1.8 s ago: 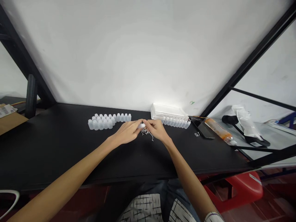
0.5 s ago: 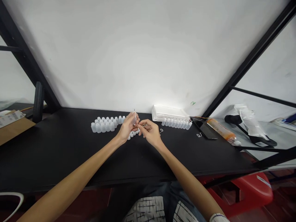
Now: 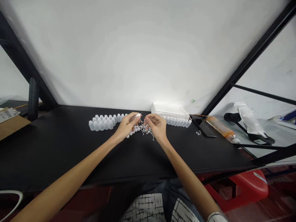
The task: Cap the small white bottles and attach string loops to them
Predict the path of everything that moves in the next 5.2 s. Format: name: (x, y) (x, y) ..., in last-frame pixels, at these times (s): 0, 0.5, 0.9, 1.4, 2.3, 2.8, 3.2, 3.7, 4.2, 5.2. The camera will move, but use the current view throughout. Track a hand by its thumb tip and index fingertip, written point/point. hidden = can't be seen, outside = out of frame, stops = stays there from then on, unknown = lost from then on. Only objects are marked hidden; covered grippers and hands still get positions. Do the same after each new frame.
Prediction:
small white plastic bottle: (135, 118) (137, 121) (137, 121) (137, 121) (138, 121) (138, 121) (138, 123) (139, 121) (163, 114) (159, 119)
white string loop: (142, 121) (145, 120) (144, 119) (145, 119) (145, 119) (144, 119) (143, 121) (144, 119) (167, 110) hidden
left hand: (142, 116)/(142, 117) (143, 120)/(145, 118) (144, 120)/(145, 118) (144, 121)/(145, 118) (144, 120)/(146, 118) (143, 121)/(146, 119) (141, 122)/(144, 125) (142, 121)/(144, 116) (136, 116)/(139, 114) (126, 111)/(128, 113)
right hand: (146, 117)/(146, 118) (147, 117)/(145, 117) (147, 117)/(146, 116) (147, 117)/(146, 116) (147, 116)/(147, 116) (147, 118)/(144, 119) (144, 121)/(142, 123) (146, 118)/(144, 119) (166, 107)/(166, 109) (161, 112)/(161, 113)

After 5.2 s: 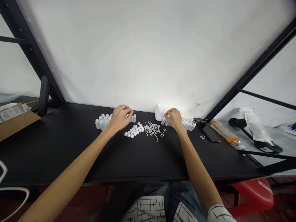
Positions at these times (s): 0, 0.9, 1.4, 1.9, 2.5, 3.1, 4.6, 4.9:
small white plastic bottle: (134, 118) (136, 118) (139, 118) (141, 111) (137, 116) (150, 124) (149, 126) (150, 127)
white string loop: (165, 130) (165, 130) (165, 130) (165, 126) (164, 121) (153, 123) (151, 125) (151, 126)
left hand: (132, 111)/(133, 113) (133, 118)/(137, 115) (136, 116)/(139, 117) (137, 108)/(136, 108) (138, 112)/(138, 110) (149, 125)/(150, 118) stops
right hand: (166, 114)/(165, 115) (163, 116)/(161, 117) (165, 129)/(166, 130) (168, 122)/(166, 123) (163, 116)/(162, 117) (152, 122)/(152, 122) (150, 126)/(147, 125) (150, 127)/(147, 125)

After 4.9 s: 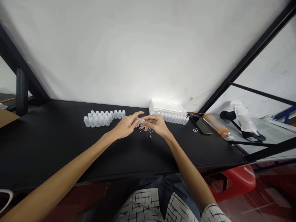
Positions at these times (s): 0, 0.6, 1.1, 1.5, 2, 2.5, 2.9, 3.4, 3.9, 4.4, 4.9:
small white plastic bottle: (141, 122) (140, 121) (139, 120) (139, 121) (141, 120) (138, 114) (122, 108) (126, 110) (133, 121) stops
white bottle cap: hidden hidden hidden hidden hidden hidden (134, 124) (139, 123) (138, 119) (137, 121) (139, 122)
white string loop: (143, 121) (143, 121) (143, 120) (142, 121) (143, 120) (144, 110) (137, 113) (128, 117) hidden hidden hidden
left hand: (141, 119)/(144, 113) (141, 123)/(144, 114) (141, 120)/(143, 121) (140, 123)/(143, 122) (140, 121)/(143, 121) (141, 114)/(142, 115) (123, 101)/(124, 109) (133, 110)/(130, 114) (142, 123)/(136, 127) (142, 124)/(137, 127) (140, 125)/(142, 123)
right hand: (142, 122)/(140, 121) (143, 121)/(142, 119) (142, 121)/(140, 120) (142, 122)/(142, 121) (143, 121)/(144, 120) (149, 114)/(146, 111) (134, 125)/(132, 125) (140, 122)/(138, 124) (141, 117)/(140, 118) (137, 121)/(138, 120) (137, 120)/(138, 123)

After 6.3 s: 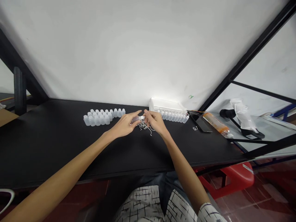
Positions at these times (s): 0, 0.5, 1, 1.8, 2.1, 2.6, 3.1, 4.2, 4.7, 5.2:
small white plastic bottle: (137, 119) (136, 119) (136, 120) (137, 119) (138, 120) (132, 111) (132, 111) (135, 115) stops
white bottle cap: (142, 118) (141, 117) (141, 119) (141, 118) (141, 120) (135, 108) (135, 108) (139, 114) stops
left hand: (140, 121)/(142, 111) (140, 120)/(141, 111) (139, 121)/(142, 110) (141, 119)/(144, 115) (141, 122)/(145, 118) (138, 111)/(138, 111) (138, 111)/(139, 111) (140, 114)/(142, 115) stops
right hand: (144, 111)/(143, 119) (142, 114)/(143, 122) (140, 116)/(141, 121) (141, 116)/(141, 119) (141, 116)/(144, 124) (138, 117)/(140, 116) (141, 113)/(141, 114) (145, 111)/(145, 112) stops

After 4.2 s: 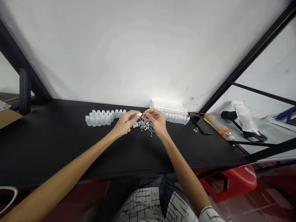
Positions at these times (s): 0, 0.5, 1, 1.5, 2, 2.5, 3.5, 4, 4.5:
small white plastic bottle: (136, 116) (136, 116) (135, 116) (135, 117) (136, 118) (164, 108) (187, 122) stops
white bottle cap: (140, 115) (140, 115) (139, 115) (139, 115) (139, 117) (169, 107) (189, 118) stops
white string loop: (143, 116) (143, 116) (142, 116) (142, 116) (142, 117) hidden hidden hidden (191, 120)
left hand: (141, 115)/(142, 116) (141, 115)/(143, 116) (141, 115)/(143, 116) (141, 116)/(143, 117) (141, 117)/(142, 119) (138, 114)/(140, 110) (129, 113)/(131, 116) (116, 106)/(118, 107) (125, 112)/(129, 114)
right hand: (146, 112)/(145, 113) (146, 112)/(146, 113) (145, 112)/(145, 113) (144, 113)/(144, 114) (142, 115)/(141, 116) (172, 106)/(171, 108) (192, 119)/(190, 119) (191, 116)/(191, 114) (159, 111)/(157, 111)

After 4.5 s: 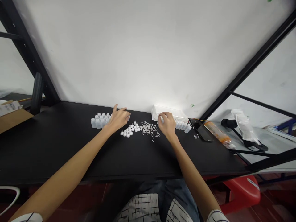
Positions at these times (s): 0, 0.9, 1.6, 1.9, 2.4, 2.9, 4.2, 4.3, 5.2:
small white plastic bottle: (128, 117) (134, 115) (145, 125) (145, 126) (145, 127) (146, 126) (143, 128) stops
white string loop: hidden (154, 123) (150, 124) (149, 124) (148, 125) (148, 125) (146, 128) stops
left hand: (128, 116)/(131, 118) (135, 109)/(134, 105) (147, 128)/(148, 123) (147, 129)/(149, 125) (147, 128)/(148, 122) (145, 124)/(148, 121) (143, 122)/(145, 126) (144, 122)/(146, 126) (147, 129)/(150, 128)
right hand: (161, 116)/(158, 116) (155, 122)/(153, 123) (151, 123)/(151, 123) (150, 124)/(150, 124) (151, 124)/(146, 126) (149, 125)/(146, 124) (145, 131)/(142, 128) (145, 130)/(142, 128) (148, 129)/(148, 128)

